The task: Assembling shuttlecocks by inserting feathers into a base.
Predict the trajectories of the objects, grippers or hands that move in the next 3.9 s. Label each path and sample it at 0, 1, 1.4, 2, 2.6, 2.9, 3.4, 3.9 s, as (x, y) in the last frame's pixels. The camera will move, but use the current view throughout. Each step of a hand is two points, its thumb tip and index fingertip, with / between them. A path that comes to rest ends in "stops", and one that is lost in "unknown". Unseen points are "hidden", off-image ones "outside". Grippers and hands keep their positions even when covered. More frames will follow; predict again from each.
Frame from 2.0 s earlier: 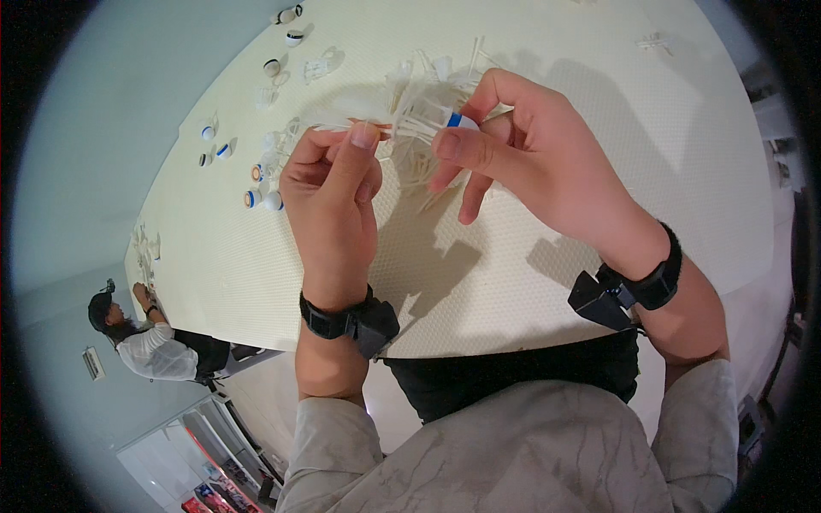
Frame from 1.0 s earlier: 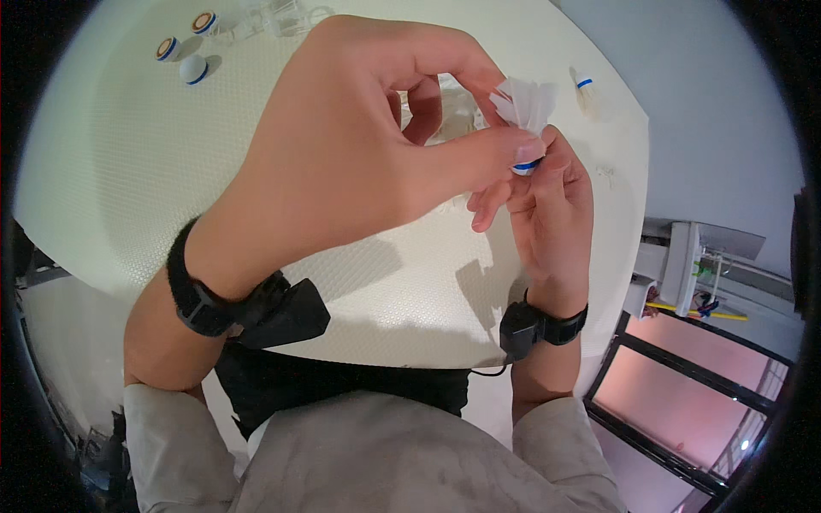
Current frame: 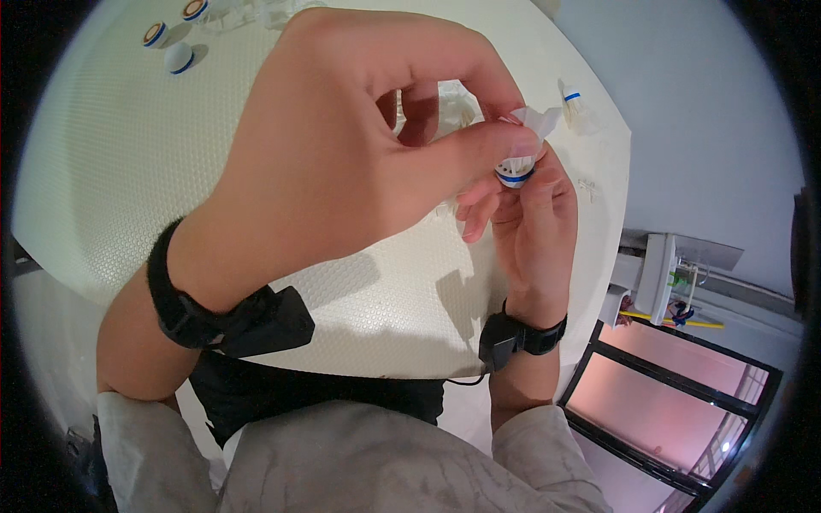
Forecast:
left hand: (484, 129)/(484, 119) (523, 181)/(522, 120) (473, 171)/(474, 142) (471, 176)/(457, 156) (468, 176)/(462, 154) (469, 168)/(472, 130) (497, 117)/(493, 99) (483, 124)/(479, 109)

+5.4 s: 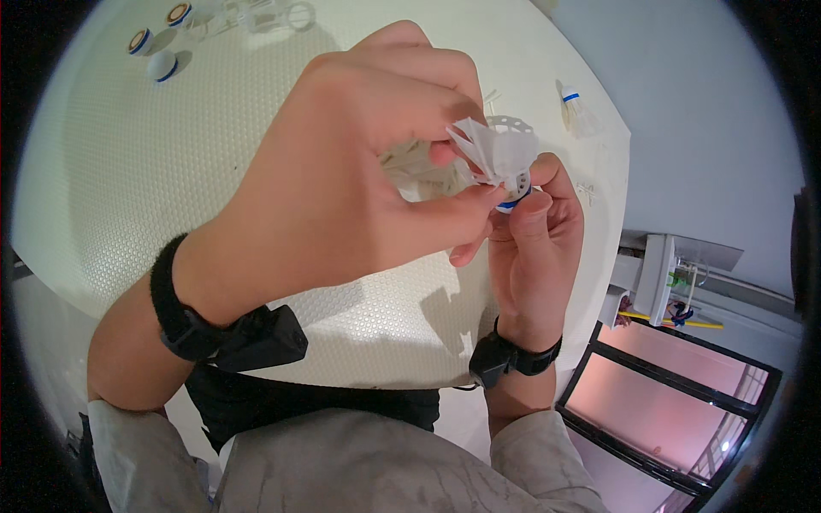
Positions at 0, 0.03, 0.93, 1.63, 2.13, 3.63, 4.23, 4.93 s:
partly assembled shuttlecock with blue band: (507, 167) (505, 167) (514, 168) (544, 169) (495, 187) (462, 166) (466, 167) (461, 197)
left hand: (447, 186)/(465, 161) (447, 188)/(466, 162) (454, 195)/(462, 166) (492, 167)/(524, 118) (453, 157)/(494, 115) (437, 142)/(465, 96) (447, 148)/(469, 99) (443, 154)/(482, 145)
right hand: (527, 183)/(512, 173) (526, 184)/(511, 173) (563, 181)/(502, 177) (550, 168)/(508, 125) (606, 200)/(548, 169) (532, 224)/(528, 236) (523, 225)/(530, 228) (478, 204)/(488, 194)

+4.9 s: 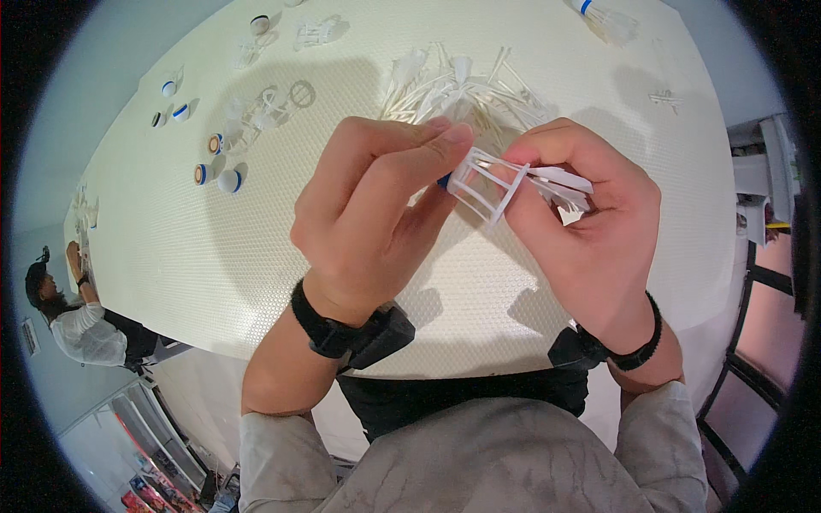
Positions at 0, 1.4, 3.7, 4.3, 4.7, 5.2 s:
partly assembled shuttlecock with blue band: (489, 183) (504, 158) (506, 169) (475, 139) (481, 146) (476, 156)
left hand: (457, 151)/(464, 133) (469, 146)/(457, 119) (476, 165)/(463, 128) (465, 155)/(428, 105) (469, 161)/(431, 113) (430, 159)/(427, 123)
right hand: (517, 179)/(519, 166) (517, 151)/(517, 134) (521, 166)/(522, 141) (588, 138)/(574, 116) (567, 151)/(571, 132) (560, 140)/(567, 132)

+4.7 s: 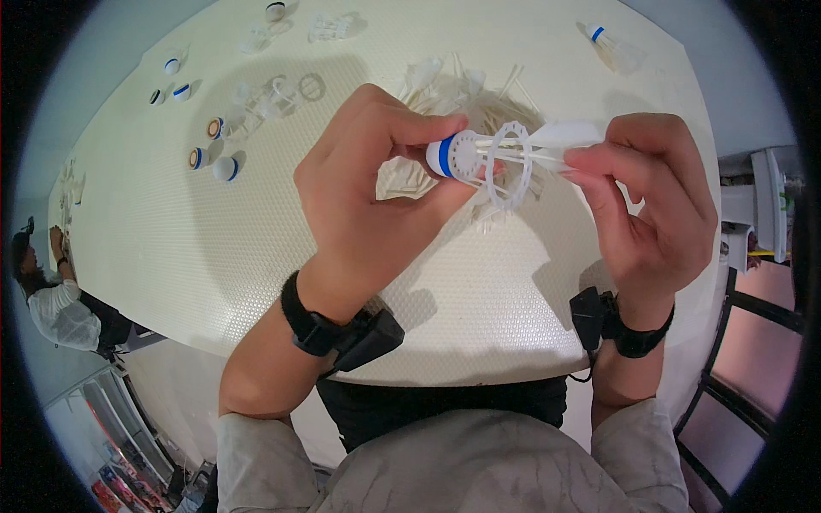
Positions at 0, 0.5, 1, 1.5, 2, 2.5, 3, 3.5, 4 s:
partly assembled shuttlecock with blue band: (491, 158) (486, 168) (485, 172) (484, 166) (487, 165) (484, 177) (491, 178) (486, 173) (477, 163)
left hand: (475, 172)/(446, 121) (436, 167)/(444, 130) (448, 159)/(445, 147) (468, 163)/(442, 136) (483, 175)/(445, 145) (466, 169)/(449, 149) (468, 175)/(451, 153) (469, 174)/(445, 147) (471, 171)/(438, 142)
right hand: (571, 171)/(580, 153) (566, 160)/(574, 153) (558, 162)/(560, 164) (545, 180)/(558, 146) (549, 175)/(558, 149) (530, 162)/(542, 154) (538, 159)/(538, 157) (528, 161)/(536, 162) (529, 165)/(539, 151)

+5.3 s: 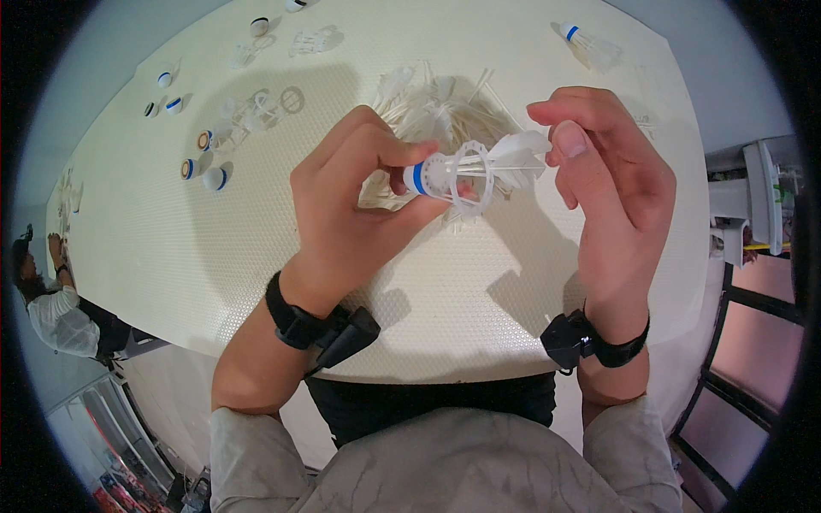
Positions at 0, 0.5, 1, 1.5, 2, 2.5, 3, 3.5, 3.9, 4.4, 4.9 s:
partly assembled shuttlecock with blue band: (459, 174) (454, 177) (456, 180) (414, 139) (346, 98) (350, 117) (348, 137) (352, 139) (387, 125) (381, 129) (443, 101)
crumpled white feather: hidden hidden hidden hidden hidden hidden (458, 129) (467, 124) (473, 122) hidden hidden
left hand: (445, 183)/(420, 156) (445, 190)/(417, 158) (444, 189)/(422, 161) (420, 152)/(386, 119) (376, 107)/(359, 85) (421, 133)/(391, 102) (417, 143)/(392, 141) (419, 139)/(388, 143) (404, 130)/(422, 139) (404, 125)/(427, 89) (320, 81)/(351, 62)
right hand: (550, 138)/(542, 120) (551, 144)/(551, 144) (548, 152)/(548, 158) (558, 114)/(538, 113) (504, 137)/(504, 132) (476, 144)/(477, 132) (447, 154)/(457, 116) (465, 129)/(463, 126) (479, 119)/(480, 118) (429, 167)/(413, 143) (469, 129)/(458, 99)

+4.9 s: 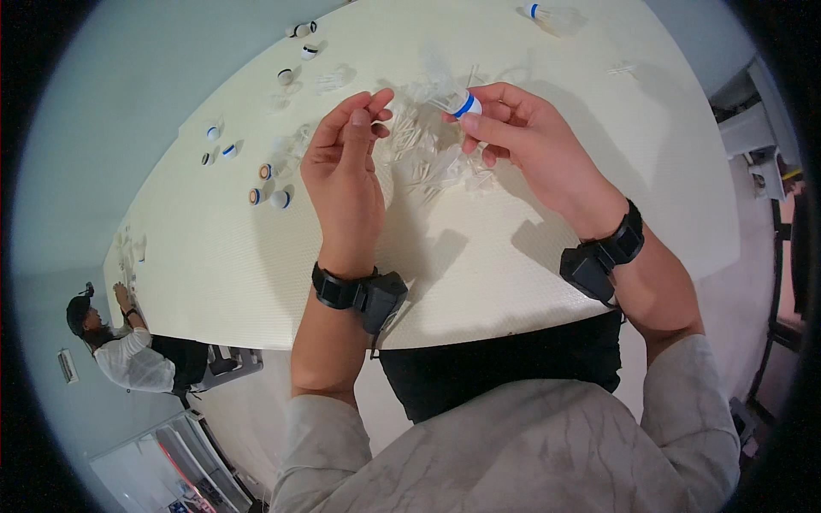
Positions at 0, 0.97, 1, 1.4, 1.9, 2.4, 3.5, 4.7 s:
partly assembled shuttlecock with blue band: (446, 99) (477, 52) (478, 52) (451, 95) (446, 106) (445, 109) (432, 121) (457, 134)
white feather: hidden (350, 102) (351, 100) (383, 121) (400, 125) (403, 125) (370, 147) (391, 140)
left hand: (348, 107)/(368, 87) (365, 102)/(364, 97) (360, 98)/(359, 94) (384, 109)/(380, 105) (392, 117)/(388, 115) (390, 127)/(389, 123) (351, 139)/(358, 143) (400, 138)/(384, 127)
right hand: (471, 115)/(459, 95) (492, 66)/(478, 65) (494, 66)/(479, 64) (481, 98)/(458, 82) (475, 112)/(454, 83) (475, 115)/(456, 91) (460, 138)/(454, 102) (476, 107)/(456, 126)

